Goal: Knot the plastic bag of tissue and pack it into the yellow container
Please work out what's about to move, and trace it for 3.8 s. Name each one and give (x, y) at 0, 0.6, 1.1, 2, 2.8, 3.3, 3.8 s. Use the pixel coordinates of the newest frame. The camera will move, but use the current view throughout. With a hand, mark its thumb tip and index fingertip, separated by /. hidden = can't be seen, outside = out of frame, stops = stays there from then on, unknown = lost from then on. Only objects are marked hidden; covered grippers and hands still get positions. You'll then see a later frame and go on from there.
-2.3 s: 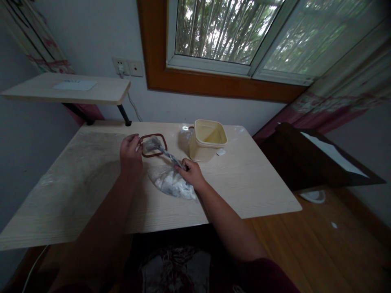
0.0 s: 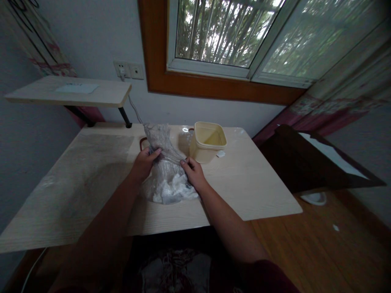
clear plastic bag of tissue: (168, 173) (171, 175) (166, 172) (169, 172) (169, 171) (176, 173) (199, 174)
left hand: (162, 150)/(161, 149) (167, 153)/(167, 154) (150, 143)/(147, 147) (156, 148)/(150, 138) (155, 147)/(147, 136) (169, 153)/(161, 140) (182, 154)/(185, 142)
right hand: (181, 162)/(187, 168) (183, 162)/(181, 164) (183, 159)/(184, 166) (185, 159)/(184, 160) (181, 164)/(181, 158) (171, 182)/(169, 168) (194, 177)/(190, 166)

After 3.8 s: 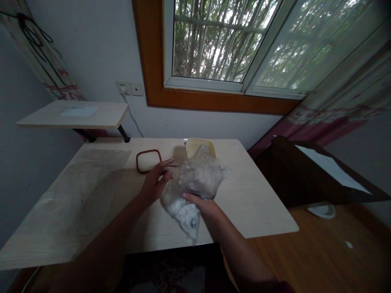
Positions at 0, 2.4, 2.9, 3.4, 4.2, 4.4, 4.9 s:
clear plastic bag of tissue: (188, 192) (182, 176) (182, 174) (182, 165) (180, 162) (181, 161) (185, 160)
yellow plastic container: (200, 151) (184, 178) (187, 183) stops
left hand: (171, 173)/(175, 161) (177, 197)/(178, 195) (166, 179)/(174, 167) (156, 156)/(155, 158) (141, 127)/(143, 128) (148, 140)/(144, 134) (178, 182)/(170, 186)
right hand: (183, 195)/(181, 183) (181, 180)/(181, 180) (190, 172)/(189, 173) (211, 146)/(213, 157) (195, 169)/(190, 163) (203, 154)/(199, 155) (209, 148)/(201, 143)

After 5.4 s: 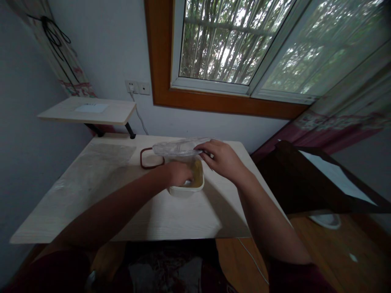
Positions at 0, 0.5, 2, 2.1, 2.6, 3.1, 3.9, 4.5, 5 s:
clear plastic bag of tissue: (182, 159) (188, 168) (186, 174) (187, 172) (186, 174) (184, 176) (183, 180) stops
left hand: (186, 181)/(191, 183) (180, 175)/(190, 160) (178, 184)/(176, 170) (177, 180)/(176, 172) (169, 161)/(167, 161) (168, 159)/(165, 164) (162, 174)/(164, 173) (163, 188)/(159, 178) (169, 192)/(161, 180)
right hand: (202, 153)/(195, 151) (205, 167)/(198, 167) (208, 170)/(207, 159) (206, 168)/(206, 156) (203, 160)/(203, 161) (198, 161)/(200, 167) (196, 175)/(198, 172) (199, 189)/(200, 181) (199, 190)/(202, 180)

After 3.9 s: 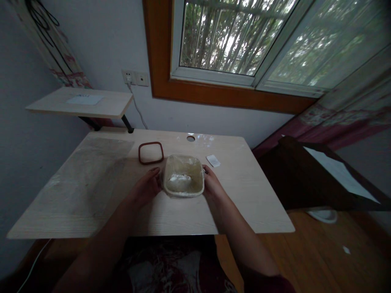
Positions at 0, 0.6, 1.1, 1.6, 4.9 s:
yellow plastic container: (184, 177) (184, 179) (185, 183) (184, 183) (176, 184)
left hand: (161, 171)/(162, 169) (162, 185)/(158, 174) (168, 188)/(159, 177) (165, 195)/(162, 180) (176, 200)/(165, 191)
right hand: (195, 171)/(198, 168) (198, 186)/(200, 177) (198, 187)/(202, 176) (194, 195)/(196, 180) unknown

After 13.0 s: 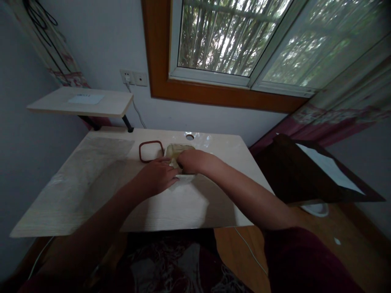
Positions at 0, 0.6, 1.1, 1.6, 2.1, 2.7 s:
clear plastic bag of tissue: (176, 160) (180, 166) (181, 162) (178, 162) (178, 170) (178, 169)
yellow plastic container: (180, 164) (184, 168) (183, 167) (181, 166) (178, 173) (178, 170)
left hand: (177, 179)/(173, 179) (179, 183)/(175, 184) (182, 190)/(181, 183) (186, 180)/(181, 177) (174, 153)/(171, 148) unknown
right hand: (184, 170)/(182, 167) (191, 179)/(189, 177) (184, 179)/(175, 174) (180, 174)/(180, 174) (180, 154)/(182, 147) (193, 154)/(189, 151)

